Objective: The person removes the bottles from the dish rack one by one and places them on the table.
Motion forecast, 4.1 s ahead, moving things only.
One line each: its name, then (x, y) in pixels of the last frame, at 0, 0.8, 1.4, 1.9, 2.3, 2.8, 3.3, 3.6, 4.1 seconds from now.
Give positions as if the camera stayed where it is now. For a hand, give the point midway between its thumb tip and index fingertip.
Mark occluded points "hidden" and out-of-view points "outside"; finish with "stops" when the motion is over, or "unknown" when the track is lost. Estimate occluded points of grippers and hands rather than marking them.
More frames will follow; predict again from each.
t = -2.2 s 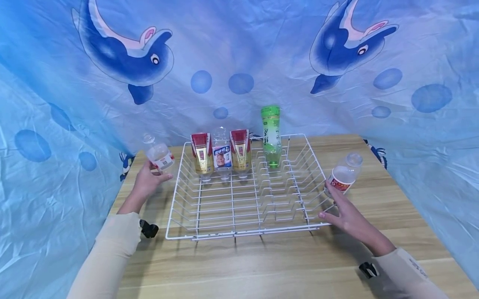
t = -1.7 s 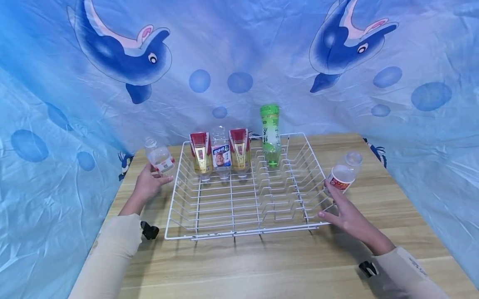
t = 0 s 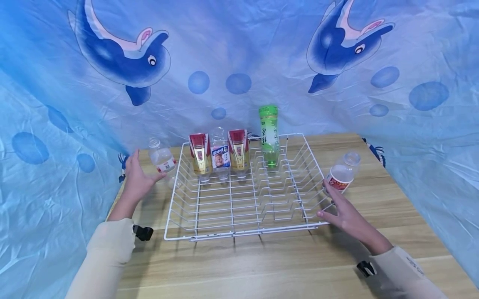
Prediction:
left hand: (144, 160) (169, 152) (191, 152) (206, 155) (211, 155) (221, 154) (229, 152) (234, 148) (238, 147)

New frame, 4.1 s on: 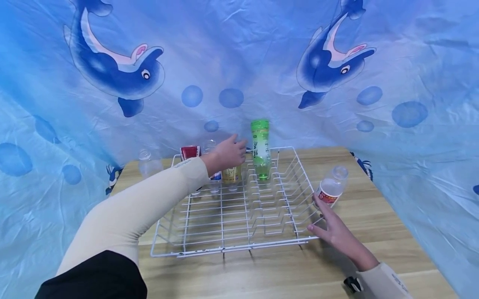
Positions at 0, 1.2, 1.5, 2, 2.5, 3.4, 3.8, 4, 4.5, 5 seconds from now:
bottle with gold and red label: (231, 172) (233, 171) (234, 172) (234, 171) (228, 173) (218, 191) (215, 189) (215, 186) (219, 187) (215, 191)
left hand: (230, 159) (229, 162) (227, 163) (230, 160) (224, 158) (213, 182) (213, 182) (212, 182) (218, 186) (219, 186)
right hand: (308, 210) (308, 211) (307, 211) (307, 212) (309, 212) (305, 211) (296, 206) (293, 205) (271, 196) (252, 191)

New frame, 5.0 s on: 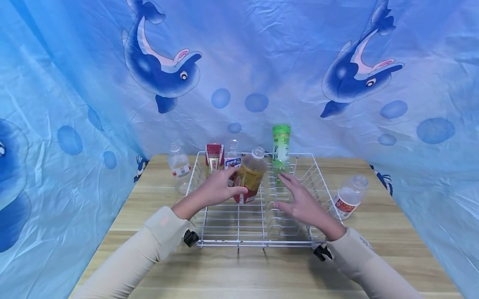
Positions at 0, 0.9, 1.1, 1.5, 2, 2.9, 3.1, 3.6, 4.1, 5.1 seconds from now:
bottle with gold and red label: (250, 177) (260, 192) (260, 192) (266, 192) (270, 191) (278, 192) (280, 192) (288, 192) (299, 191) (321, 191)
left hand: (241, 181) (251, 199) (251, 199) (250, 198) (232, 205) (205, 209) (201, 210) (200, 212) stops
right hand: (272, 189) (255, 198) (254, 198) (261, 197) (266, 196) (274, 198) (275, 198) (284, 199) (295, 197) (318, 196)

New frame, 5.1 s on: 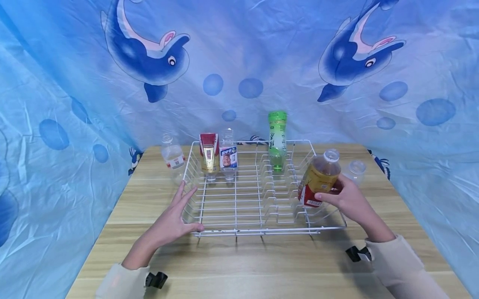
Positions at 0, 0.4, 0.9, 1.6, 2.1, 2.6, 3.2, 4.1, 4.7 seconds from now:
bottle with gold and red label: (319, 180) (331, 180) (346, 180) (369, 188) (367, 194) (359, 204) (354, 205) stops
right hand: (316, 185) (329, 186) (342, 186) (363, 193) (361, 201) (353, 210) (350, 214) stops

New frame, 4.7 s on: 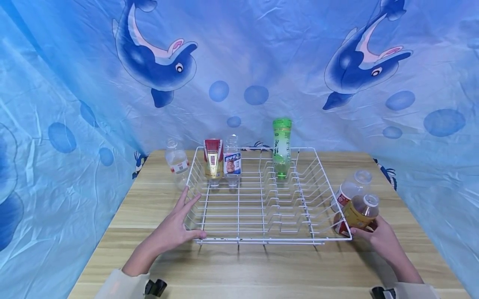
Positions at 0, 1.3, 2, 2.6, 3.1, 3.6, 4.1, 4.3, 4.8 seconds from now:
bottle with gold and red label: (358, 215) (362, 204) stops
right hand: (354, 222) (305, 177) (267, 165) (245, 161) (236, 158) (230, 161) (227, 162) (227, 162) (225, 166)

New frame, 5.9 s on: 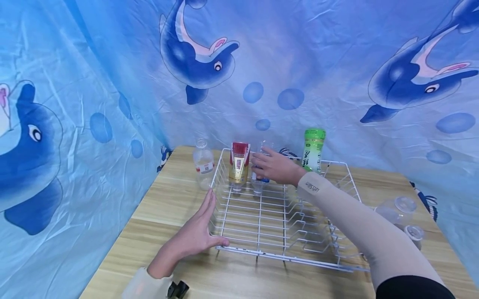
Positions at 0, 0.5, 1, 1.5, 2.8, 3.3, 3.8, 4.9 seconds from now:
clear bottle with blue label: (260, 169) (262, 170) (263, 175) (265, 178) (258, 185) (256, 185) (255, 183) (248, 183)
left hand: (218, 218) (218, 218) (217, 218) (218, 219) (219, 219) (219, 218) (220, 211) (240, 184)
right hand: (256, 171) (259, 168) (263, 171) (265, 173) (260, 183) (256, 188) (255, 189) (245, 188)

